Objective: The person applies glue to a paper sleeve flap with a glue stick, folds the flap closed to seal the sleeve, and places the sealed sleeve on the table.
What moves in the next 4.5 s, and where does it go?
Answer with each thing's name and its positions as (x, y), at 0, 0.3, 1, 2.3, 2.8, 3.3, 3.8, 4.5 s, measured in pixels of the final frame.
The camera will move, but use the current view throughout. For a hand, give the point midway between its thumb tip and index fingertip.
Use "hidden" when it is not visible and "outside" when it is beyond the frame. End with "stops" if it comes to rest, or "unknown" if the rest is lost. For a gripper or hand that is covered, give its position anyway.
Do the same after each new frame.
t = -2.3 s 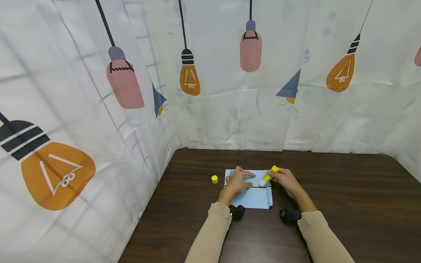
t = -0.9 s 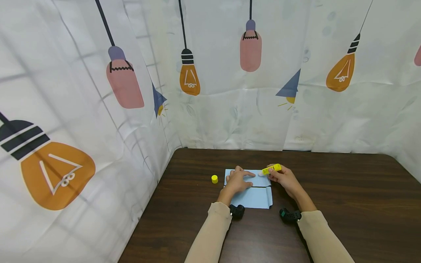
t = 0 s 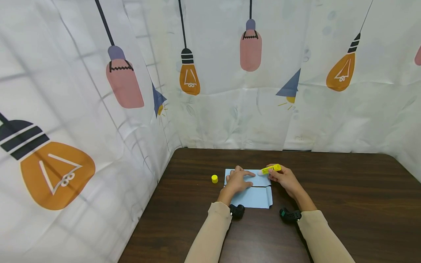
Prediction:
yellow glue stick: (270, 169) (270, 170) (269, 173) (269, 175) (270, 175) (271, 173) (273, 169) (284, 165)
right hand: (263, 170) (263, 170) (263, 172) (263, 173) (263, 174) (264, 170) (268, 167) (282, 164)

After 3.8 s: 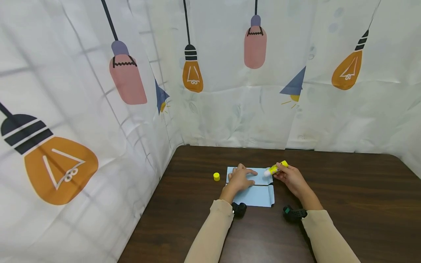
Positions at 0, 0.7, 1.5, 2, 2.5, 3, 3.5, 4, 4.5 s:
yellow glue stick: (276, 168) (287, 164) (291, 164) stops
left hand: (251, 180) (251, 179) (261, 175) (265, 174) (269, 176) (271, 177) (266, 176) (260, 177) (259, 178)
right hand: (271, 166) (285, 163) (291, 162) stops

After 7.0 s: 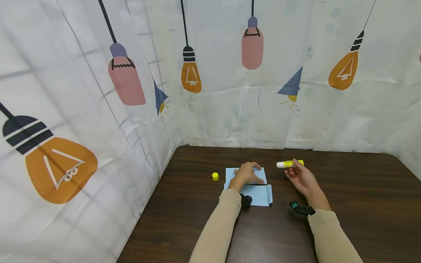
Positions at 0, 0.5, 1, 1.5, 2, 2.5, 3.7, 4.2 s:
yellow glue stick: (289, 164) (289, 164) (288, 165) (283, 169) (280, 173) (278, 177) (273, 181) (273, 181)
left hand: (258, 177) (257, 178) (257, 178) (257, 178) (254, 188) (253, 193) (251, 196) (251, 196)
right hand: (289, 162) (289, 161) (288, 163) (282, 167) (279, 171) (274, 175) (267, 178) (266, 178)

